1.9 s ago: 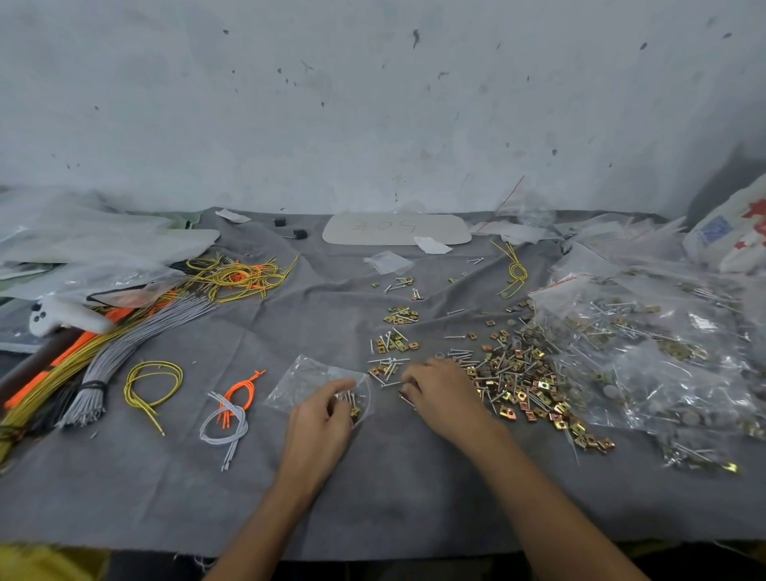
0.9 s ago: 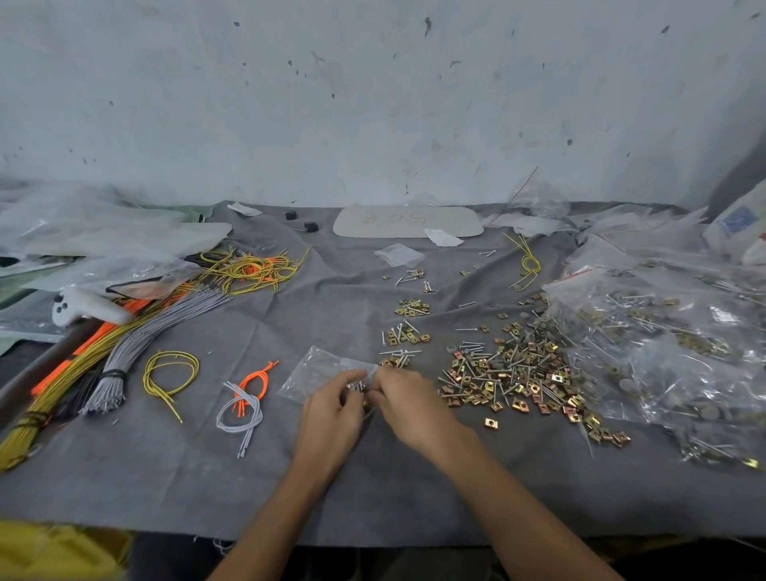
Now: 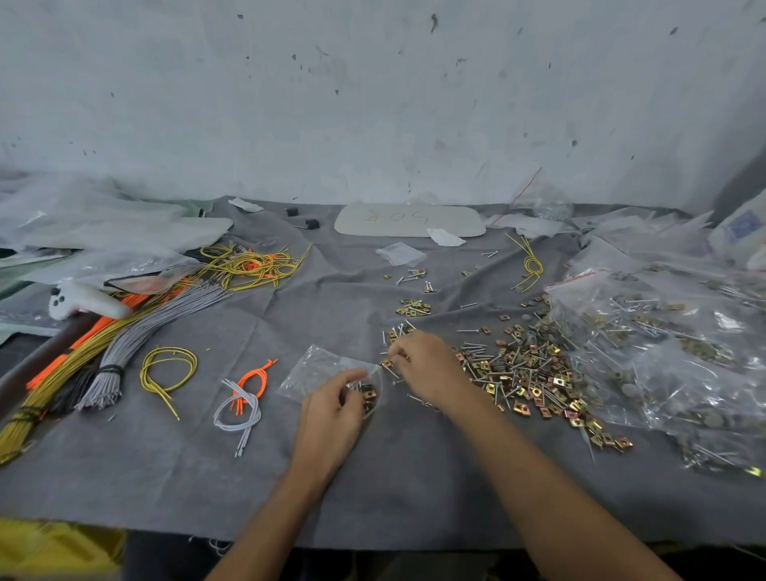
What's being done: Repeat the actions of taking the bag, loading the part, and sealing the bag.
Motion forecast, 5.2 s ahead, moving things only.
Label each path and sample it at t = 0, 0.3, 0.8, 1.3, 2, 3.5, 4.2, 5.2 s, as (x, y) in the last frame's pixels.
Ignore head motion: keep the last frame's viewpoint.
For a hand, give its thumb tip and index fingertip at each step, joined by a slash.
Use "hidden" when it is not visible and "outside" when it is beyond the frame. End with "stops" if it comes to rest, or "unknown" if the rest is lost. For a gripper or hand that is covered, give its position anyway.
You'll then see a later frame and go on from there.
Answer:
right hand: (397, 353)/(392, 360) (400, 360)/(388, 360) (412, 348)/(406, 355) (373, 386)/(370, 385) (400, 373)/(396, 366) (421, 367)/(413, 354) (450, 343)/(444, 340) (380, 388)/(383, 387)

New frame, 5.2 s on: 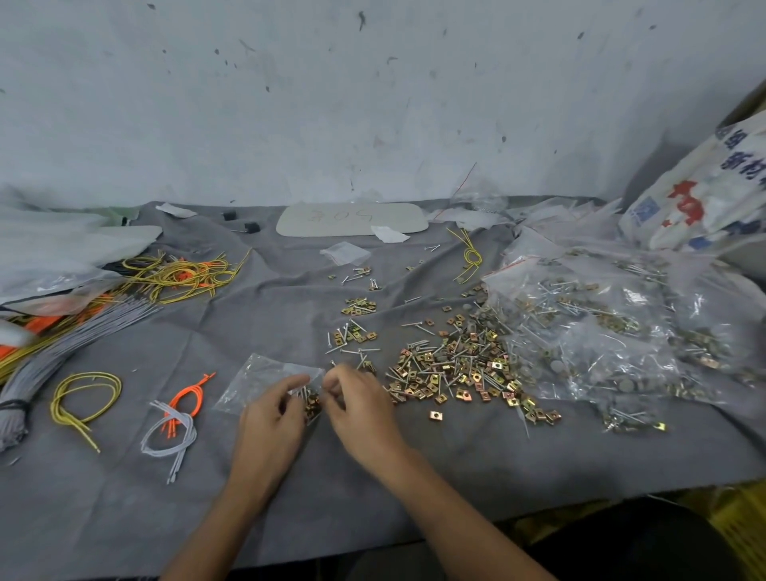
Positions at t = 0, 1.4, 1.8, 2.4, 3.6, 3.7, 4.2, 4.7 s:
heap of screws and brass clips: (458, 364) (434, 364) (424, 363) (402, 366) (368, 371) stops
right hand: (324, 392)/(326, 390) (433, 319)/(445, 319) (459, 322)/(459, 339) (410, 343)/(415, 343) (386, 352)/(388, 357) (378, 353)/(380, 360) (315, 396)/(303, 383) (312, 399)/(315, 397)

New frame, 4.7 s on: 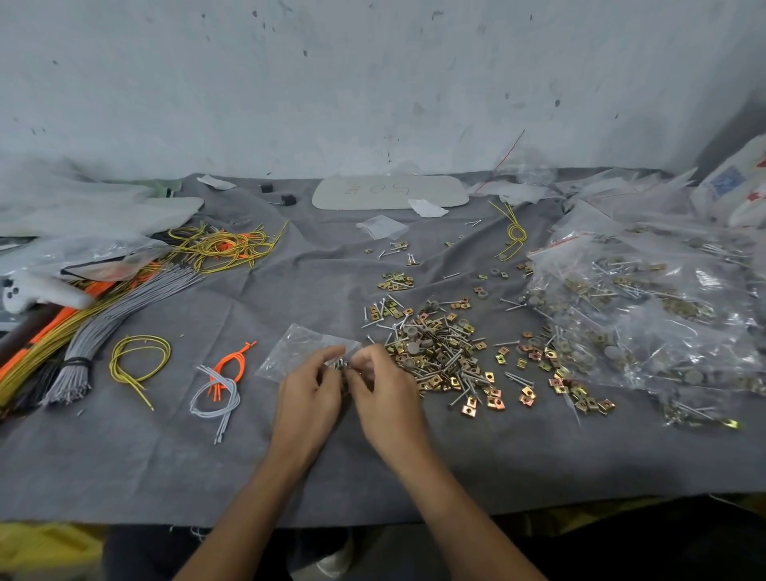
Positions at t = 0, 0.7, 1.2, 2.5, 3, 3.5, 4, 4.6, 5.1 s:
small clear zip bag with hardware: (306, 353) (301, 357) (302, 358) (304, 357) (300, 355) (301, 357) (308, 358) (318, 353) (339, 422)
left hand: (331, 372)/(345, 349) (331, 372)/(343, 349) (330, 369)/(345, 350) (329, 369)/(346, 348) (331, 370)/(344, 348) (329, 370)/(345, 349) (352, 375)/(332, 346) (304, 356)/(305, 355) (329, 374)/(333, 390)
right hand: (351, 371)/(353, 370) (354, 379)/(344, 365) (406, 356)/(410, 352) (414, 334)/(415, 333) (343, 367)/(329, 356) (353, 371)/(354, 364) (370, 357)/(364, 351) (393, 350)/(386, 340) (340, 385)/(345, 360)

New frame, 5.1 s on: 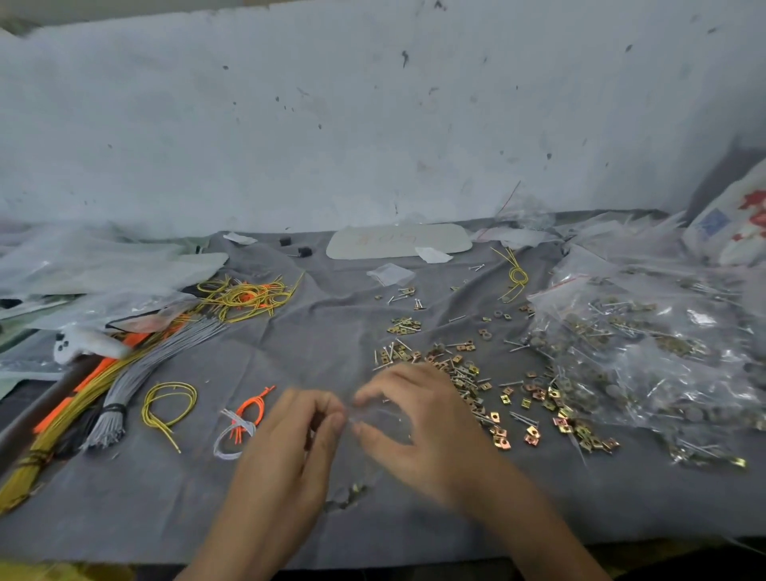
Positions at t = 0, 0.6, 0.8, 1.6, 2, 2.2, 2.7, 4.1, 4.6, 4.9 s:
small clear zip bag with hardware: (349, 458) (401, 477) (404, 475) (472, 441) (637, 252) (699, 269) hidden hidden hidden hidden
left hand: (340, 414)/(343, 428) (370, 420)/(374, 424) (358, 429)/(362, 436) (412, 424)/(411, 416) (351, 432)/(356, 413) (343, 433)/(347, 420) unknown
right hand: (349, 423)/(354, 401) (408, 423)/(413, 422) (439, 433)/(441, 436) (511, 399)/(526, 408) (695, 194)/(697, 203) (720, 197)/(727, 209) unknown

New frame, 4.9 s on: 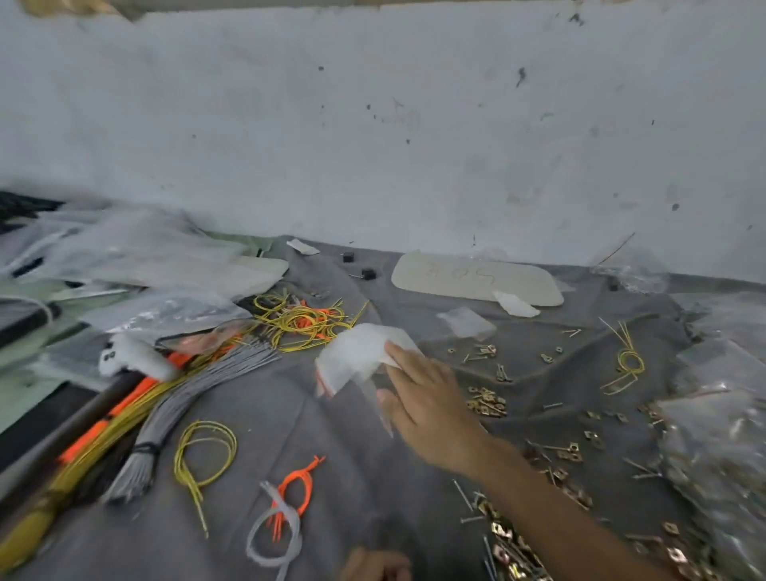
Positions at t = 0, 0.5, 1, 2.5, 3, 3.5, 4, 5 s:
clear zip bag with red seal: hidden (350, 411) (336, 395) (442, 522) (450, 509) (438, 509) (435, 511) (382, 509)
crumpled white paper: hidden (346, 413) (346, 409) (235, 368) (228, 390) stops

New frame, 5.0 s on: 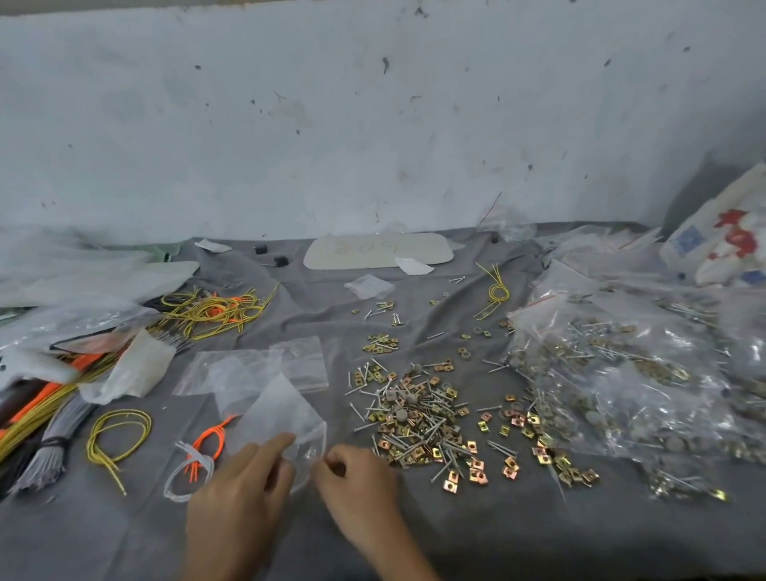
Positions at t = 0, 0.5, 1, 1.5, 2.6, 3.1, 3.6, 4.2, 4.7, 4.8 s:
left hand: (271, 457)/(282, 438) (320, 468)/(326, 432) (305, 453)/(314, 422) (311, 453)/(321, 414) (313, 450)/(323, 431) (314, 453)/(323, 433) (310, 456)/(324, 434) (314, 458)/(327, 432) (309, 454)/(323, 429) (307, 453)/(321, 428)
right hand: (316, 460)/(333, 474) (328, 457)/(322, 442) (453, 441)/(441, 435) (389, 452)/(395, 458) (378, 442)/(380, 440) (355, 442)/(362, 448) (360, 452)/(365, 448) (347, 468)/(334, 451) (363, 437)/(355, 433) (362, 443)/(353, 441)

